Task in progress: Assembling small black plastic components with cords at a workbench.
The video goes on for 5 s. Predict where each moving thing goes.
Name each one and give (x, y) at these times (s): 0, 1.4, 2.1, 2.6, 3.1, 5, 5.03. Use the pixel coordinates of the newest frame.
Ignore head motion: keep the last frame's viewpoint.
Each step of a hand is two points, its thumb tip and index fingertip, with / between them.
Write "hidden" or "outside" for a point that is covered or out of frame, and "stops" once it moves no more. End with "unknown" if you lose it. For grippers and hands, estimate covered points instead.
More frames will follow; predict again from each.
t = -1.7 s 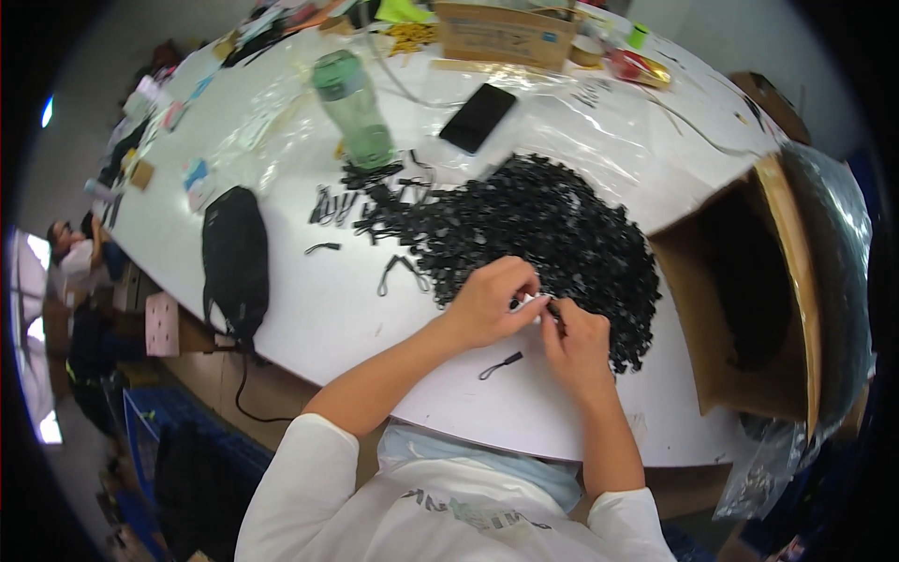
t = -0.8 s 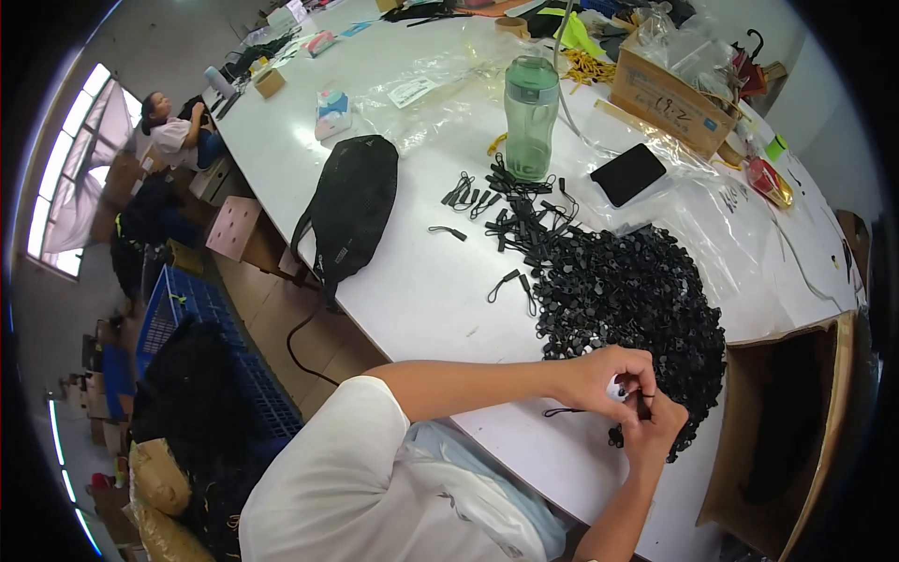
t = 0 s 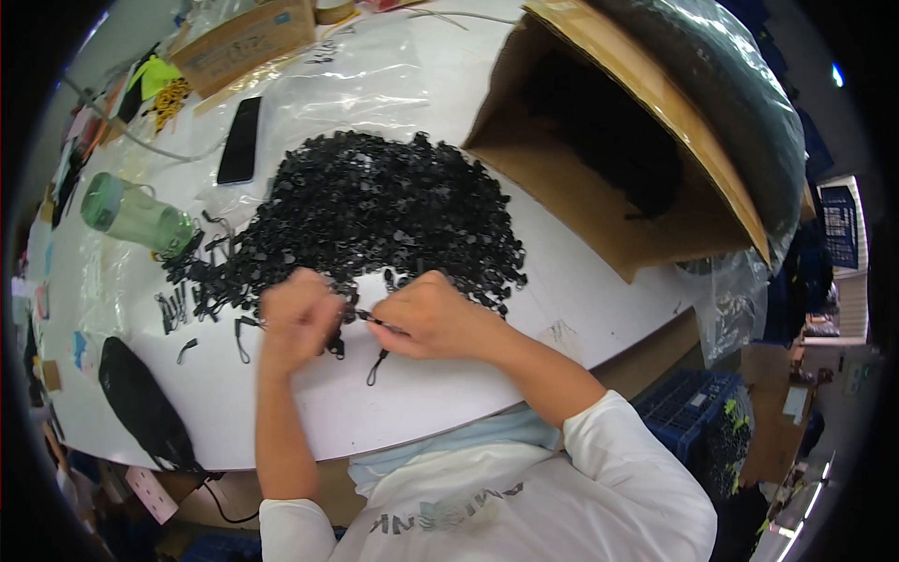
black zipper pull cord: hidden (351, 301) (371, 270) (440, 229) (426, 249) (368, 292) (368, 291)
left hand: (341, 303)/(328, 313) (385, 302)/(360, 289) (381, 292)/(370, 287) (369, 319)/(334, 294) (352, 310)/(342, 305) (359, 286)/(353, 291) (359, 284)/(353, 290)
right hand: (375, 326)/(385, 320) (435, 212)/(422, 226) (365, 256)/(363, 243) (428, 209)/(435, 241) (417, 228)/(402, 271) (376, 294)/(376, 289) (376, 294)/(377, 290)

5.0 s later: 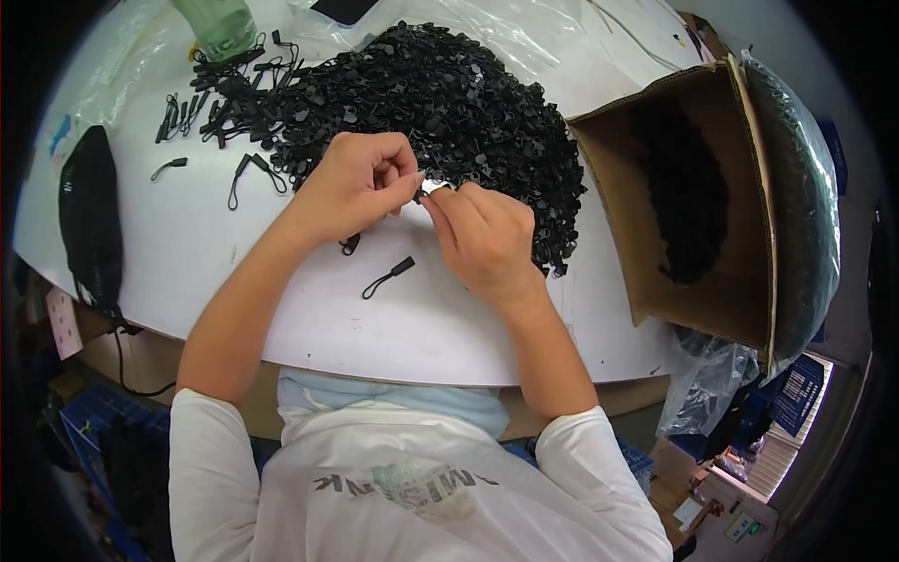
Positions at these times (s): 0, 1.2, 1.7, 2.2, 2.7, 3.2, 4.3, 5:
black zipper pull cord: (423, 195) (433, 194) (428, 192) (422, 191) (416, 189) (423, 182) (430, 222) (442, 201)
black zipper slider: (419, 187) hidden hidden hidden hidden (421, 175) (422, 214) (433, 187)
left hand: (415, 184)/(403, 187) (420, 192)/(408, 190) (423, 182)/(411, 183) (426, 178)/(419, 177) (413, 166)/(402, 172) (416, 171)/(403, 178) (422, 172)/(411, 189) (413, 189)/(436, 174)
right hand: (428, 203)/(436, 199) (425, 209)/(432, 205) (423, 220)/(423, 209) (425, 215)/(430, 212) (416, 207)/(428, 203) (425, 200)/(432, 182) (415, 226)/(435, 226) (431, 206)/(440, 196)

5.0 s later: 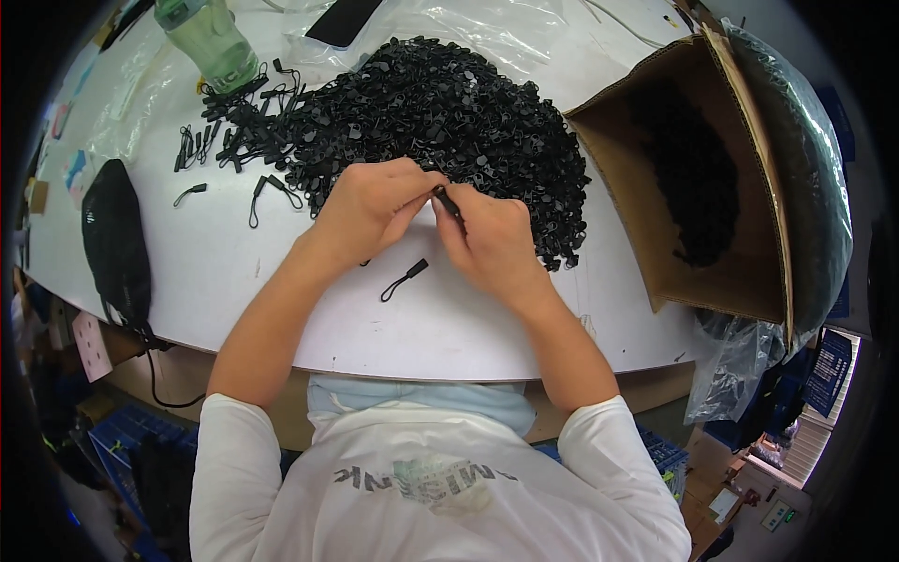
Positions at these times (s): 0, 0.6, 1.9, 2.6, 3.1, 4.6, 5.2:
bunch of black zipper pull cords: hidden hidden hidden (482, 236) (474, 178) (540, 197) (485, 219)
black zipper slider: (438, 191) (434, 190) (417, 181) hidden hidden hidden hidden
black zipper slider: hidden hidden hidden hidden hidden (381, 219) (414, 195)
left hand: (420, 195)/(440, 179) (423, 189)/(427, 176) (402, 158)/(376, 173) (470, 265)/(444, 227) (463, 204)/(447, 192) (354, 258)/(346, 245) (406, 197)/(399, 195)
right hand: (439, 209)/(446, 200) (442, 212)/(451, 210) (441, 218)/(450, 212) (528, 136)/(487, 141) (489, 134)/(476, 120) (507, 179)/(510, 189) (455, 214)/(462, 214)

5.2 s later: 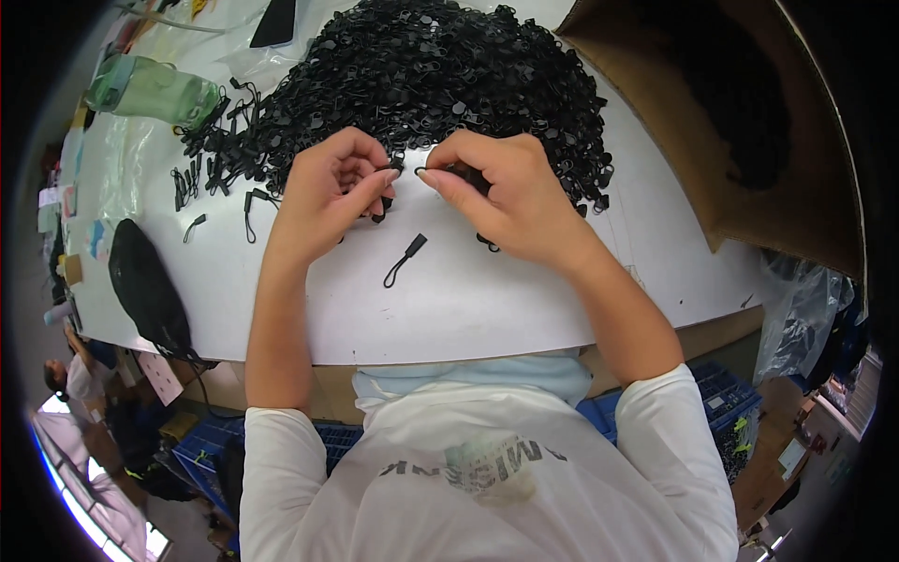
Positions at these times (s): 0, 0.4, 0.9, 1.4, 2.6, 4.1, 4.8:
black zipper pull cord: (423, 171) (431, 156) (430, 192) (444, 195) (445, 198) (452, 191) (453, 192)
black zipper slider: (395, 167) (398, 168) hidden hidden (431, 186) (436, 174) (434, 179)
left hand: (386, 173)/(378, 171) (390, 162)/(380, 169) (420, 179)/(408, 187) (429, 173)/(423, 212) (421, 183)/(431, 170) (425, 186)/(428, 161) (415, 180)/(420, 163)
right hand: (431, 181)/(443, 178) (435, 175)/(450, 171) (439, 199)/(448, 201) (428, 202)/(444, 191) (423, 210)/(450, 208) (443, 202)/(465, 198) (439, 196)/(452, 189)

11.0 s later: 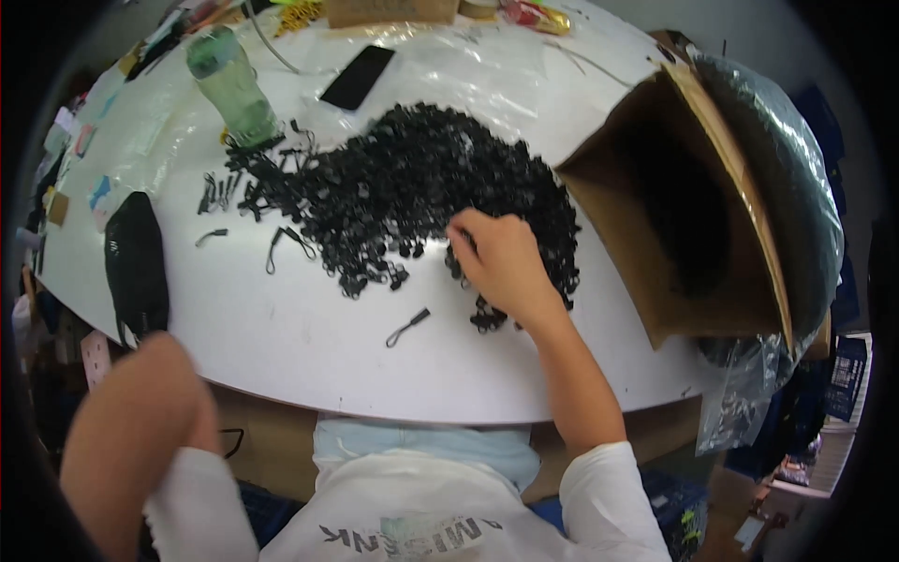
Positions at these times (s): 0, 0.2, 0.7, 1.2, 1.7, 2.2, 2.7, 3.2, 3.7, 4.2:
bunch of black zipper pull cords: hidden hidden (501, 267) (503, 251) (504, 237) (507, 238) hidden hidden hidden hidden
black zipper pull cord: hidden hidden (476, 299) (442, 233) (481, 218) (483, 228) (505, 231) (489, 230) (505, 228) (455, 245)
black zipper slider: hidden hidden hidden hidden hidden hidden (423, 256) (409, 217) (428, 238) (427, 246)
right hand: (454, 230)/(458, 228) (459, 224)/(456, 217) (526, 213)/(489, 225) (455, 241)/(458, 257) (480, 224)/(482, 226) (478, 230)/(472, 238) (497, 231)/(470, 234) (483, 231)/(491, 246) (510, 231)/(509, 245) (460, 255)/(466, 239)

